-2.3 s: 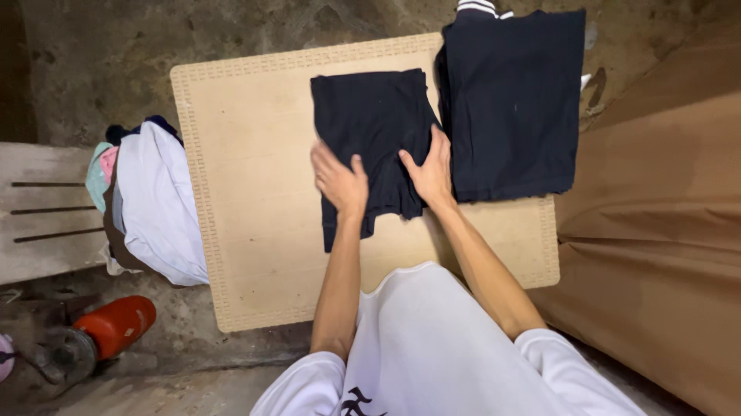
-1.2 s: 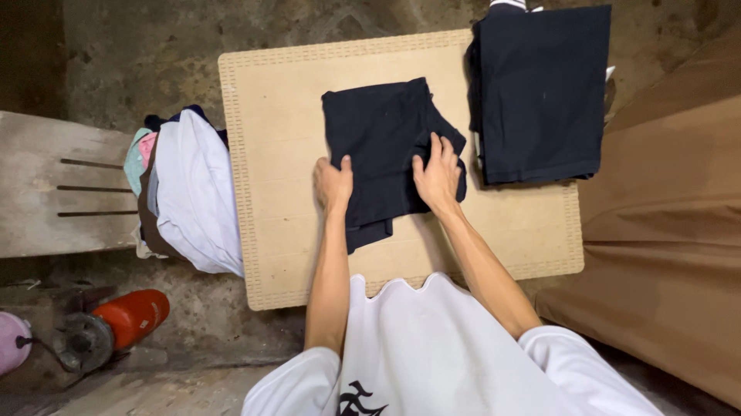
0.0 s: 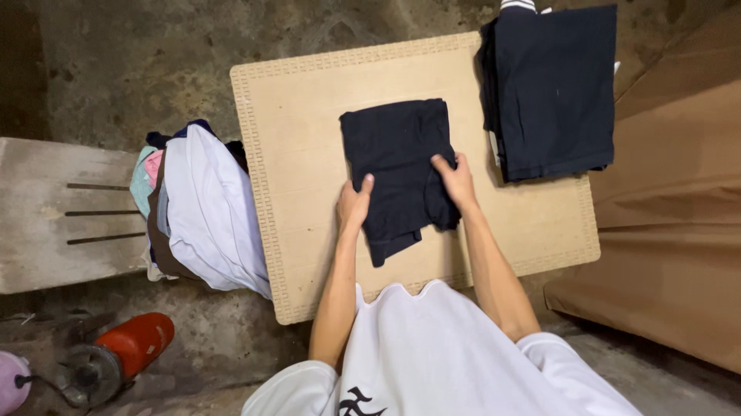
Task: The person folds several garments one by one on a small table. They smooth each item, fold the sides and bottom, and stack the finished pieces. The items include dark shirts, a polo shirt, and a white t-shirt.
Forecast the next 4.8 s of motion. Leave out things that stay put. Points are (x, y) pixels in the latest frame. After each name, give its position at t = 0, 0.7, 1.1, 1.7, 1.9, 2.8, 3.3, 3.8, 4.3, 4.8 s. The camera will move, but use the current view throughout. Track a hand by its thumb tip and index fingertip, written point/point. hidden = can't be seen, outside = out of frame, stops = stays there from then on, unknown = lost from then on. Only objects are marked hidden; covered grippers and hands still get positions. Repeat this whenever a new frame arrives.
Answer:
dark navy folded garment: (399, 173) (402, 164) (451, 119) (590, 69) (568, 90) (550, 87) (548, 82) (551, 95) stops
left hand: (369, 178)/(350, 178) (372, 163)/(367, 144) (413, 105)/(408, 84) (566, 60)/(549, 36) (548, 93)/(521, 83) (524, 71)/(490, 72) (515, 3)/(499, 13) (551, 4)/outside (565, 44)/(553, 14) (488, 50)/(459, 37)
right hand: (438, 161)/(447, 156) (438, 154)/(436, 134) (495, 97)/(491, 69) (640, 57)/(630, 30) (619, 89)/(611, 66) (608, 51)/(618, 44) (616, 1)/(611, 18) (611, 0)/outside (580, 37)/(596, 7) (582, 33)/(601, 3)

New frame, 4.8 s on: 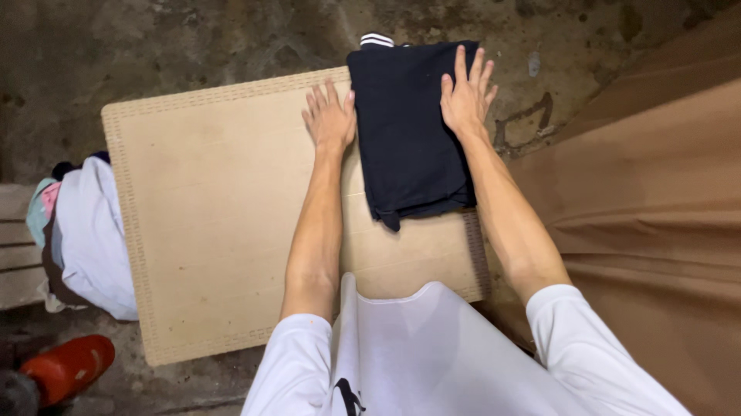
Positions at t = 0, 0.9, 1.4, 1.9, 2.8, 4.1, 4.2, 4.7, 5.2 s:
white long-sleeve shirt with navy trim: (93, 239) (93, 239) (127, 240) (141, 239) (84, 211) (293, 191) (294, 192) (280, 206) (290, 207)
left hand: (351, 95)/(326, 80) (125, 253)/(112, 254) (131, 286)/(127, 286) (147, 278)/(137, 276) (11, 269)/(23, 259) (227, 207)/(212, 204) (230, 206)/(216, 208) (199, 227)/(209, 219) (242, 212)/(222, 217)
right hand: (444, 77)/(460, 46) (158, 214)/(156, 203) (140, 245)/(140, 232) (162, 229)/(169, 228) (90, 162)/(81, 159) (349, 157)/(349, 155) (348, 174)/(356, 168) (331, 199)/(349, 202) (331, 222)/(340, 216)

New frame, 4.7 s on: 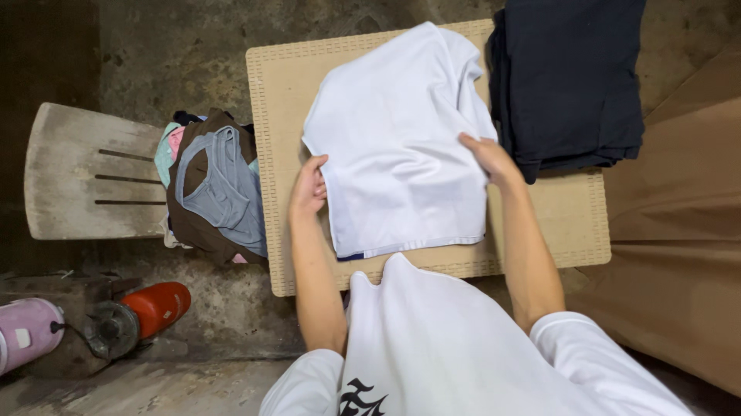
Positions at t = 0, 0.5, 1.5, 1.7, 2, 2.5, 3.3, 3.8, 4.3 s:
white long-sleeve shirt with navy trim: (403, 144) (411, 147) (416, 126) (411, 120) (423, 161) (394, 127) (394, 132) (388, 130) (385, 130)
left hand: (325, 159)/(332, 153) (347, 157)/(322, 163) (253, 127)/(251, 120) (235, 124)/(229, 116) (142, 207)/(143, 198) (231, 57)/(229, 76) (329, 174)/(320, 173) (251, 200)/(245, 215) (267, 217)/(277, 214)
right hand: (463, 136)/(468, 146) (486, 147)/(486, 146) (606, 78)/(577, 72) (623, 60)/(594, 60) (736, 88)/(705, 94) outside (485, 152)/(491, 140) (482, 157)/(500, 131) (373, 174)/(371, 157)

